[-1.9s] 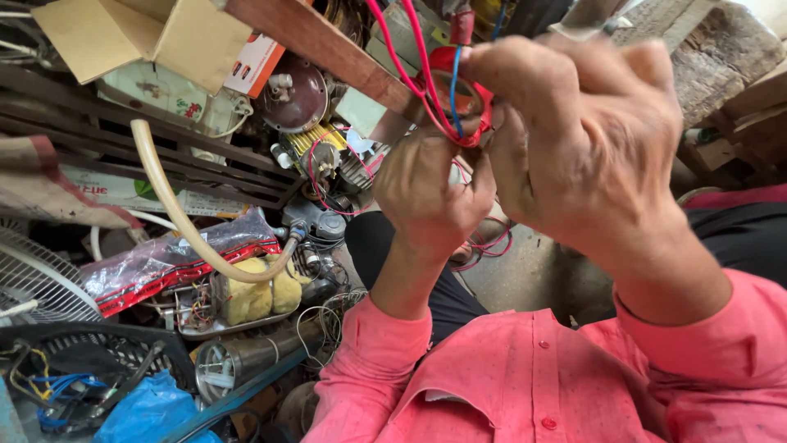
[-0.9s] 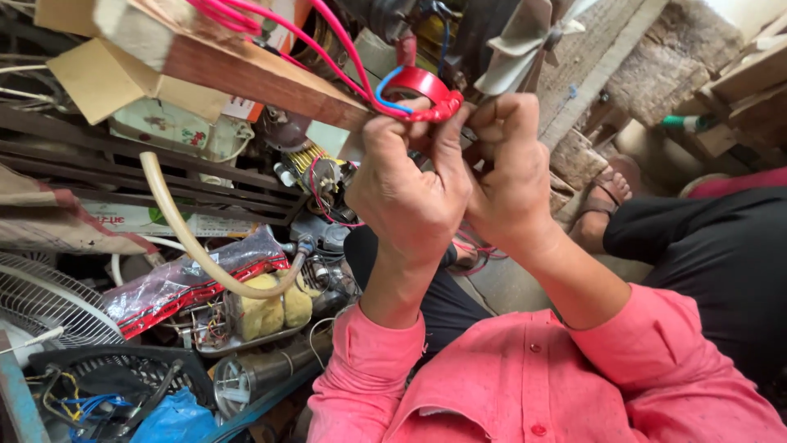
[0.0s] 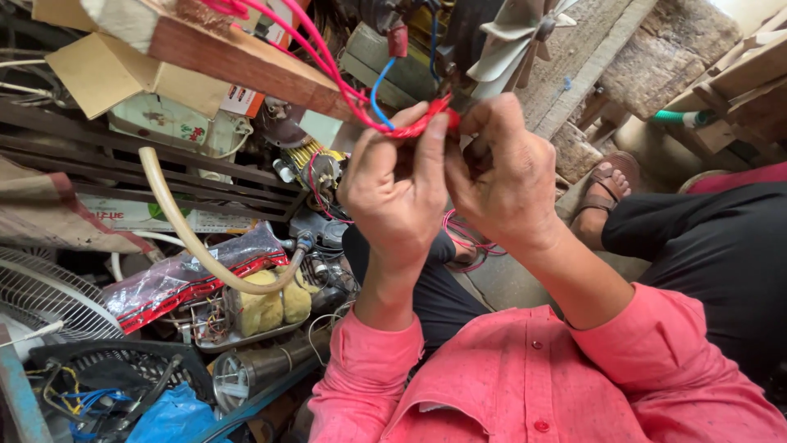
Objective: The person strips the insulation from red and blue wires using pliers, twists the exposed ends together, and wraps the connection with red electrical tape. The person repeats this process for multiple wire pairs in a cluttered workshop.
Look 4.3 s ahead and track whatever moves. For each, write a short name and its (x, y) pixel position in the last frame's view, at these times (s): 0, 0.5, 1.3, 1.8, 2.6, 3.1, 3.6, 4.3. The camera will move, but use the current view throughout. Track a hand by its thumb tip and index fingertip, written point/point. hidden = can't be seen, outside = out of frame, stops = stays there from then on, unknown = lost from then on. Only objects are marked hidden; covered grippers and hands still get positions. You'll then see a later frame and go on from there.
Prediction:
red electrical tape roll: (450, 119) (474, 131) (461, 138) (454, 143) (469, 94) (411, 67) (403, 64) (408, 74)
spliced red and blue wires: (391, 128) (381, 139) (406, 130) (410, 127) (408, 133) (425, 131) (434, 107) (390, 97)
left hand: (439, 116)/(425, 106) (416, 134)/(395, 123) (437, 119)/(426, 101) (436, 119)/(436, 104) (436, 125)/(424, 109) (456, 126)/(433, 137) (467, 100)/(429, 100) (448, 85)/(414, 95)
right hand: (446, 137)/(474, 126) (497, 138)/(516, 128) (470, 147)/(458, 99) (466, 157)/(476, 109) (474, 108)/(477, 80) (457, 92)/(455, 51) (479, 97)/(463, 48) (444, 120)/(477, 118)

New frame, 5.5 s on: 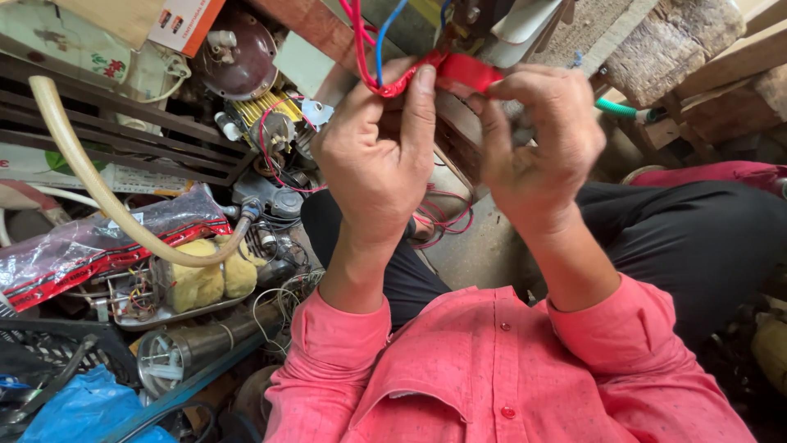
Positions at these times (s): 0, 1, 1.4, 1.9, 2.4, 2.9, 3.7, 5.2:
red electrical tape roll: (470, 76) (429, 7) (414, 3) (445, 29) (468, 50) (482, 72) hidden hidden
spliced red and blue wires: (382, 89) (424, 88) (439, 82) (436, 79) (407, 78) (418, 86) (450, 68) (404, 62)
left hand: (427, 73)/(416, 61) (451, 84)/(424, 73) (465, 79)/(434, 64) (452, 71)/(424, 45) (437, 68)/(413, 46) (441, 76)/(420, 56) (466, 86)/(440, 58) (443, 37)/(456, 32)
right hand: (478, 94)/(497, 89) (438, 33)/(432, 8) (522, 75)/(476, 36) (484, 103)/(470, 54) (477, 73)/(498, 53) (491, 85)/(508, 68) (497, 99)/(466, 33) (460, 86)/(486, 71)

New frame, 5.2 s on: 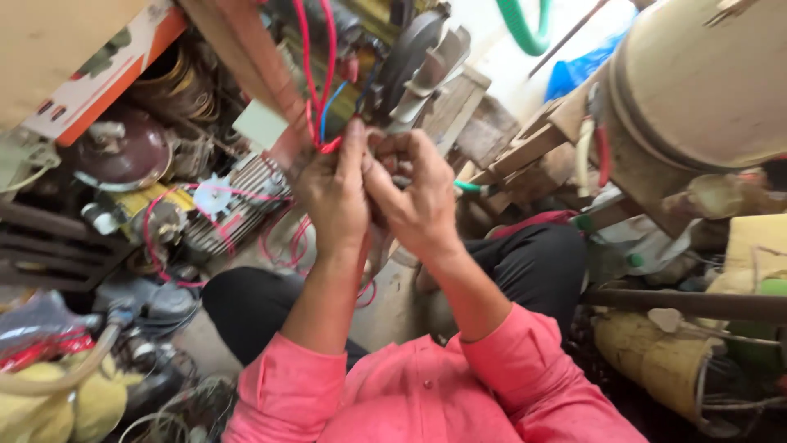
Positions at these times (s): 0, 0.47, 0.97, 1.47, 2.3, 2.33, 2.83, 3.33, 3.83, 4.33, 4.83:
red electrical tape roll: hidden (381, 157) (376, 185) hidden hidden hidden hidden hidden hidden hidden hidden
spliced red and blue wires: (323, 144) (333, 141) (336, 143) (336, 138) (345, 147) (343, 147) (327, 149) (321, 155) (321, 161) (321, 159) (330, 154)
left hand: (353, 127)/(360, 126) (356, 126)/(380, 138) (359, 125)/(374, 130) (364, 124)/(378, 139) (373, 153)/(372, 149) (371, 155)/(365, 145) (346, 152)/(337, 140) (341, 164)/(330, 149) stops
right hand: (369, 160)/(385, 151) (373, 169)/(386, 133) (376, 149)/(371, 142) (377, 144)/(378, 149) (585, 145)/(597, 148) (585, 145)/(597, 147) unknown

